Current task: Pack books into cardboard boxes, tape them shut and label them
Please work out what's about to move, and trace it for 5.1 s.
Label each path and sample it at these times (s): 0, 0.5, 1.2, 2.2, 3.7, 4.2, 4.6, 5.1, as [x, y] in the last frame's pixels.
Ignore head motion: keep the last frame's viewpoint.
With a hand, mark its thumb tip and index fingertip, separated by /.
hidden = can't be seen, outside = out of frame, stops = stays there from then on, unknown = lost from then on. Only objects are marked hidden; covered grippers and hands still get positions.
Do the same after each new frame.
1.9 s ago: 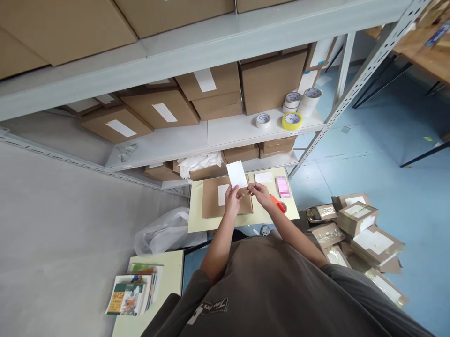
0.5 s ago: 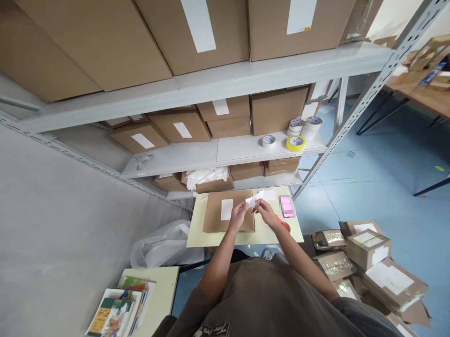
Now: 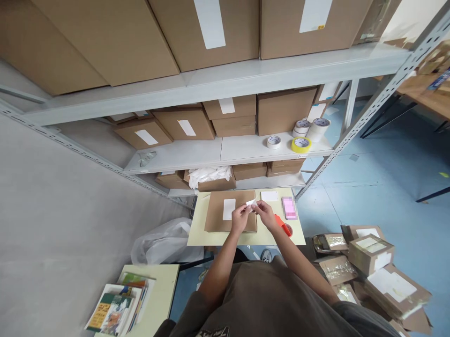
white adhesive label: [250, 204] [210, 194] [175, 203] [243, 201] [249, 213] [247, 214] [248, 218] [241, 207]
left hand: [251, 205]/[252, 209] [199, 195]/[204, 198] [170, 206]/[175, 207] [237, 209]/[236, 208] [245, 214]/[246, 209] [247, 218]/[248, 206] [224, 219]/[222, 208] [214, 217]/[213, 209]
right hand: [252, 206]/[254, 207] [244, 197]/[248, 200] [202, 170]/[206, 172] [244, 210]/[247, 213] [253, 222]/[254, 214] [248, 212]/[251, 203] [250, 217]/[259, 213] [241, 214]/[246, 207]

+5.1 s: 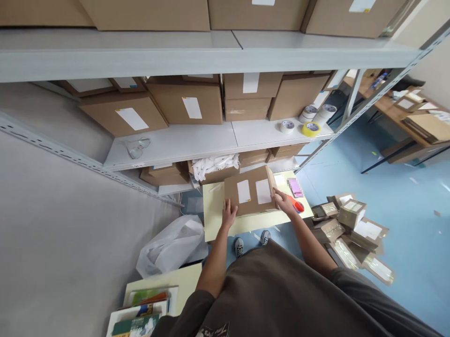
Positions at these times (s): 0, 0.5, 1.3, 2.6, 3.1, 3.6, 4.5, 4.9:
flat taped cardboard box: [250, 192] [239, 190] [378, 210] outside [428, 331] hidden hidden hidden
right hand: [271, 196]/[271, 190] [251, 198]/[250, 189] [370, 234]/[369, 220] outside [444, 283]/outside [335, 203]/[339, 194] [299, 208]/[299, 200] [288, 207]/[287, 204]

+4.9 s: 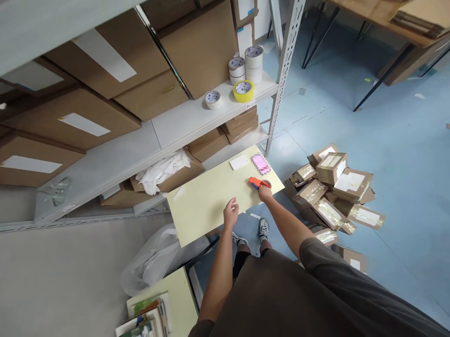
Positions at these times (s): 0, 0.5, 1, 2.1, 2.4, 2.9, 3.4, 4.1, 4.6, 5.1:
orange and blue tape dispenser: [259, 183] [256, 178] [236, 170] [195, 121] stops
green and yellow illustrated book: hidden hidden hidden hidden hidden outside outside outside [149, 336] outside
left hand: [238, 203]/[237, 197] [234, 191]/[233, 184] [188, 185]/[189, 178] [174, 179]/[172, 176] [178, 172]/[175, 166] [182, 196]/[175, 189] [161, 250]/[151, 250] outside outside outside
right hand: [255, 190]/[256, 186] [258, 186]/[258, 176] [234, 178]/[234, 170] [200, 123]/[192, 116] [196, 126]/[189, 115] [204, 174]/[200, 171] [177, 218]/[168, 215] [121, 326]/[107, 333] [162, 322]/[152, 324] [157, 328]/[146, 333]

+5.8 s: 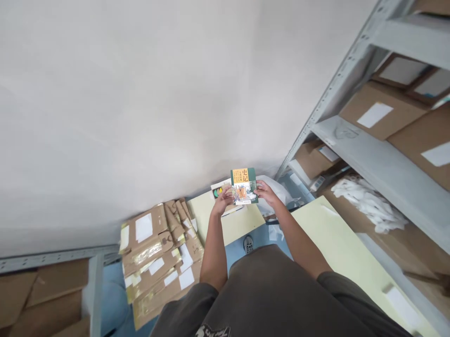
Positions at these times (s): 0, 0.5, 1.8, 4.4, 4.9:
green and yellow illustrated book: [244, 186] [330, 211] [407, 255] [332, 231] [319, 205]
left hand: [235, 198]/[233, 187] [315, 217]/[313, 200] [405, 271]/[412, 251] unknown
right hand: [254, 192]/[254, 184] [347, 229]/[346, 216] [414, 278]/[419, 263] [335, 240]/[335, 238] [322, 212]/[320, 211]

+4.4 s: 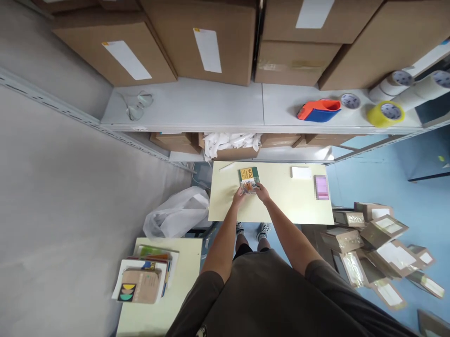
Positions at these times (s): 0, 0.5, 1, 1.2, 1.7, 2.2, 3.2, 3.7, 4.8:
orange and blue tape dispenser: [319, 111] [319, 111] [319, 111] [319, 111] [319, 111] [312, 111] [315, 167] [327, 167] [373, 165]
green and yellow illustrated book: [248, 180] [224, 174] [224, 178] [222, 177] stops
nearly empty tape roll: hidden hidden hidden hidden hidden hidden hidden [317, 179] [316, 138]
right hand: [253, 187]/[253, 183] [226, 182]/[227, 179] [233, 182]/[235, 178] [250, 179]/[250, 173] [310, 162]/[310, 153] [317, 119]/[315, 103] [316, 184]/[318, 174] [338, 178]/[343, 170] [374, 171]/[372, 167]

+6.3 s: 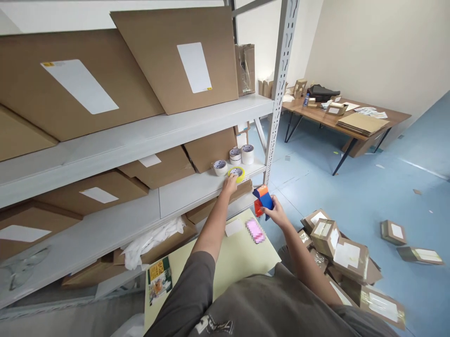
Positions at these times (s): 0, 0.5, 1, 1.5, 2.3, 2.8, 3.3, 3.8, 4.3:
orange and blue tape dispenser: [263, 200] [242, 199] [201, 220] [189, 232] [195, 237] [198, 237] [199, 238] [202, 238] [196, 244]
yellow tape roll: [237, 174] [217, 205] [192, 243] [185, 249] [188, 252] [191, 248] [190, 246] [190, 237] [184, 238]
left hand: [237, 185]/[239, 177] [213, 216]/[211, 205] [184, 257]/[185, 238] [176, 264]/[178, 245] [176, 261]/[183, 243] [179, 256]/[184, 238] [180, 254]/[184, 237] [181, 243]/[184, 233] [182, 245]/[182, 233]
right hand: [260, 208]/[266, 203] [240, 209]/[245, 199] [203, 235]/[208, 221] [191, 249]/[195, 235] [202, 254]/[201, 242] [207, 253]/[201, 242] [203, 253]/[201, 236] [203, 252]/[204, 238] [201, 253]/[200, 236]

